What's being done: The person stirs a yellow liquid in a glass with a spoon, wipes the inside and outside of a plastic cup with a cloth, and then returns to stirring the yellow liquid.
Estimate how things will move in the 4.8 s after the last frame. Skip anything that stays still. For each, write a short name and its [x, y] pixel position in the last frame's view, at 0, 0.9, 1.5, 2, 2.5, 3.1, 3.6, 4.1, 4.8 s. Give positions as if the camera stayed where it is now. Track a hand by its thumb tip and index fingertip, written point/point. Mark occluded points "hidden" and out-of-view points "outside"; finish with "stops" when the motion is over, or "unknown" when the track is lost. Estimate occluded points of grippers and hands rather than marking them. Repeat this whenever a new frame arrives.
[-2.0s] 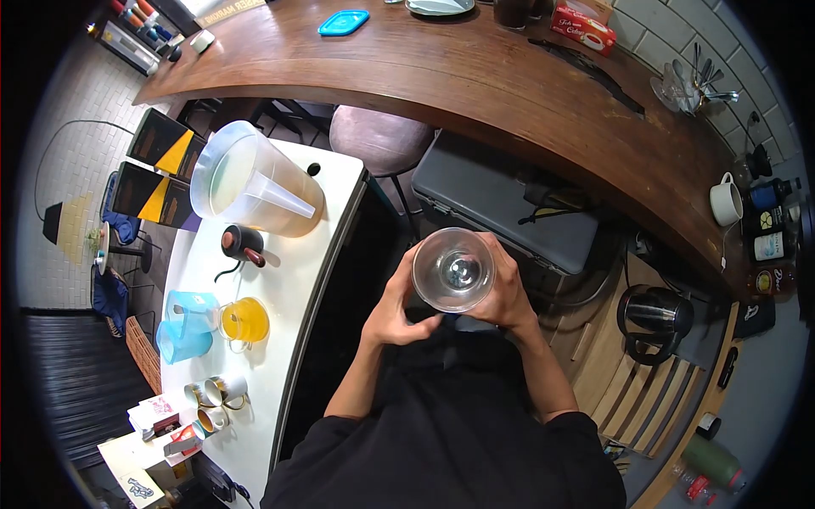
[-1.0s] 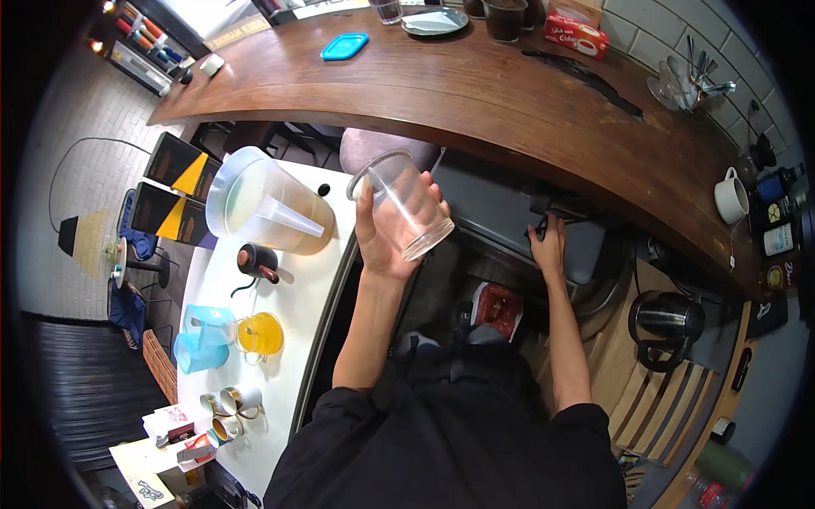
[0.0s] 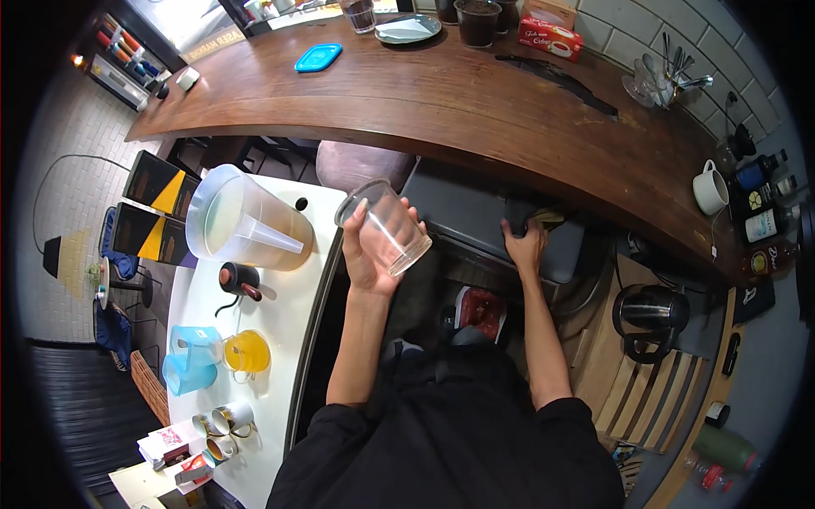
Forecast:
clear plastic cup: [383, 228] [395, 225] [385, 232] [398, 241] [396, 235] [376, 276] [398, 285] [423, 283] [508, 274]
gray and yellow cloth: [531, 218] [458, 262] [451, 288] [439, 296] [457, 288] [490, 247] [536, 231] stops
left hand: [349, 204]/[389, 190] [360, 197]/[411, 187] [341, 206]/[398, 187] [353, 209]/[416, 198] [354, 211]/[410, 193] [425, 290]/[369, 217] [443, 288]/[393, 232] [457, 291]/[421, 237] [514, 310]/[512, 216]
right hand: [507, 220]/[527, 215] [418, 293]/[427, 247] [418, 312]/[422, 267] [403, 325]/[398, 291] [418, 328]/[422, 276] [516, 224]/[517, 241] [509, 240]/[518, 225] [460, 289]/[454, 229] [488, 305]/[509, 227]

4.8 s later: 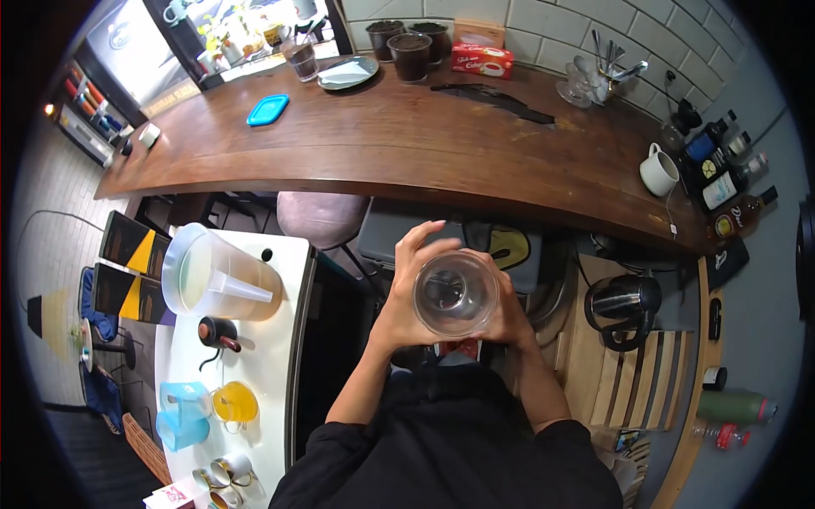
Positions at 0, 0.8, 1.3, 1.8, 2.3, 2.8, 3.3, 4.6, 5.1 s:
clear plastic cup: [453, 294] [454, 170] [491, 156] [592, 151] stops
left hand: [473, 326]/[454, 240] [374, 280]/[370, 268] [367, 271]/[382, 265] [418, 275]/[413, 258] [410, 288]/[406, 282] [297, 335]/[321, 337] [242, 428]/[221, 432] [244, 404]/[215, 391] [243, 405]/[215, 392]
right hand: [448, 325]/[455, 250] [430, 198]/[455, 149] [483, 167]/[487, 141] [570, 161]/[595, 138] [578, 155]/[610, 144] [346, 289]/[348, 291] [258, 369]/[264, 366] [220, 402]/[221, 400] [218, 395]/[212, 392]

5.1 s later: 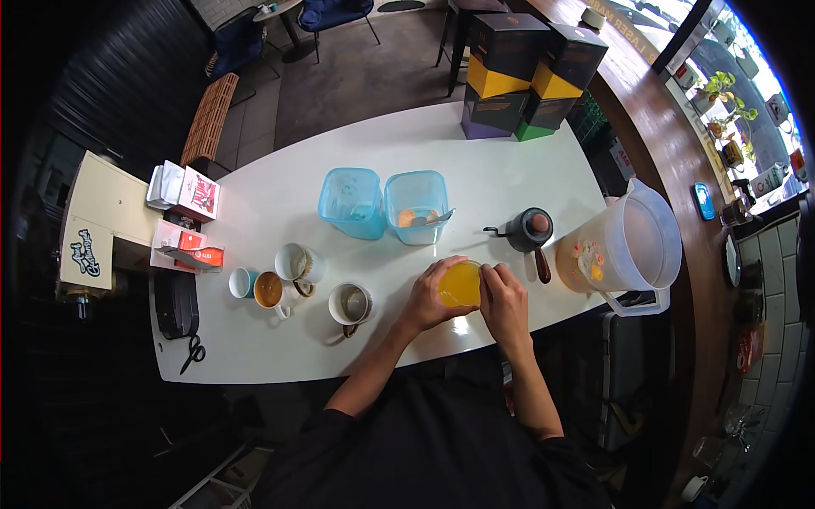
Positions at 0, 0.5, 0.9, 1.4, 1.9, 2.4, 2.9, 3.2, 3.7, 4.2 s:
metal spoon: [478, 274] [467, 291] [475, 270] [478, 283] [464, 278] [481, 279] [462, 285] [480, 281] [464, 278] [479, 281]
right hand: [481, 275]/[481, 266] [477, 290]/[474, 284] [482, 273]/[480, 265] [481, 289]/[480, 281] [471, 284]/[467, 275] [490, 282]/[487, 273] [471, 293]/[466, 284] [485, 284]/[485, 277] [467, 287]/[464, 278] [480, 284]/[480, 278]

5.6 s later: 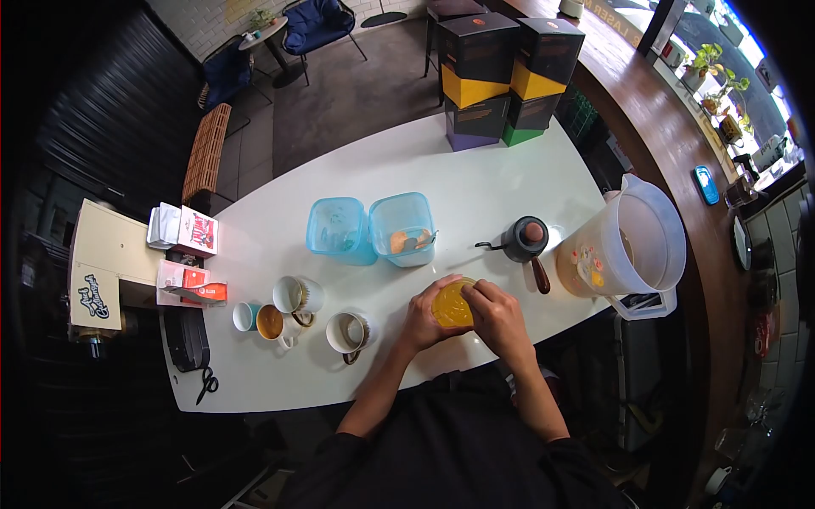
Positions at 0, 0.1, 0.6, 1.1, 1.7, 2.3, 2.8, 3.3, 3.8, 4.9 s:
metal spoon: [463, 291] [471, 291] [455, 300] [470, 308] [476, 295] [465, 291] [467, 307] [470, 289] [459, 302] [466, 289]
right hand: [467, 296]/[464, 288] [476, 298]/[472, 289] [462, 306]/[457, 296] [475, 309]/[472, 301] [480, 298]/[477, 289] [469, 294]/[465, 286] [473, 309]/[468, 304] [474, 293]/[471, 284] [465, 306]/[459, 296] [473, 301]/[468, 287]

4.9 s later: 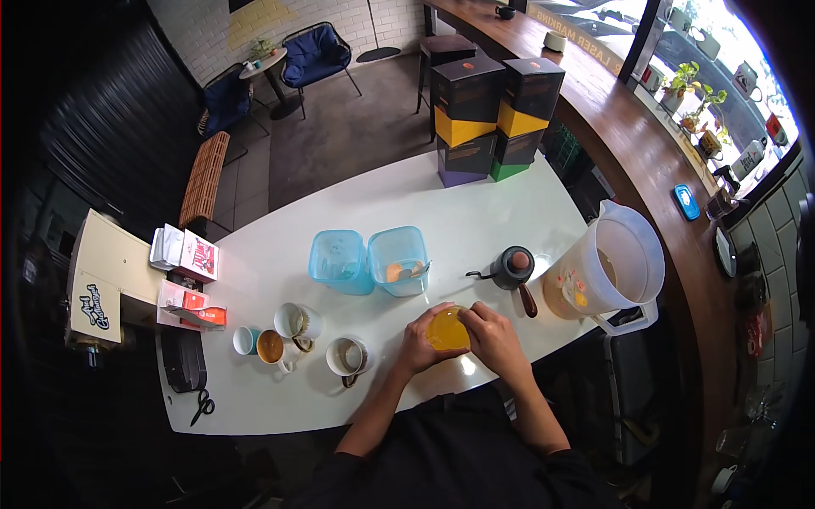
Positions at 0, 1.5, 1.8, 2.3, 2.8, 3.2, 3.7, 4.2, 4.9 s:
metal spoon: [458, 314] [453, 320] [466, 324] [445, 319] [462, 332] [450, 319] [464, 330] [455, 317] [450, 320]
right hand: [465, 326]/[460, 312] [462, 332]/[456, 319] [471, 336]/[469, 324] [453, 328]/[447, 319] [471, 337]/[465, 327] [458, 330]/[450, 317] [471, 335]/[467, 328] [465, 331]/[456, 316] [462, 331]/[453, 319]

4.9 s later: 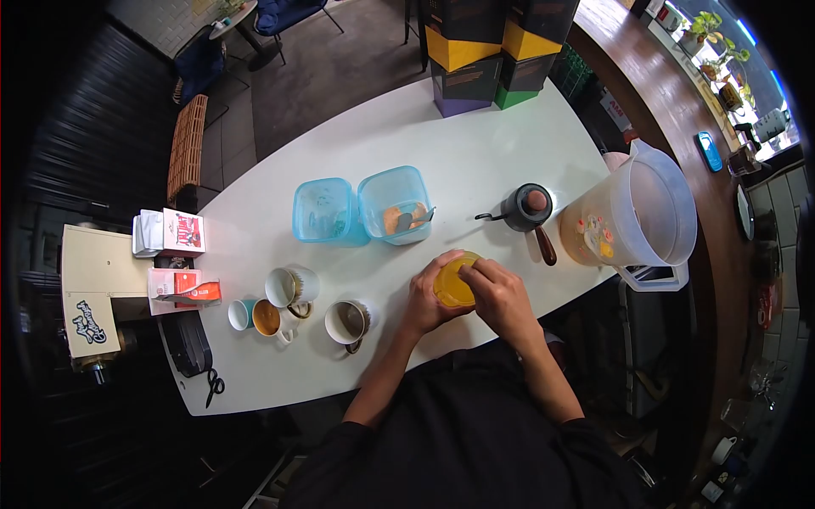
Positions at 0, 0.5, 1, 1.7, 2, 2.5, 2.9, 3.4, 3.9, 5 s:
metal spoon: [460, 274] [476, 285] [468, 271] [459, 279] [478, 276] [466, 285] [477, 269] [481, 267] [479, 272] [480, 285]
right hand: [474, 285]/[464, 272] [485, 288]/[481, 280] [481, 285]/[472, 271] [470, 285]/[464, 277] [488, 283]/[482, 274] [478, 291]/[469, 280] [500, 268]/[498, 262] [512, 262]/[510, 259] [515, 262]/[509, 263] [486, 282]/[484, 276]

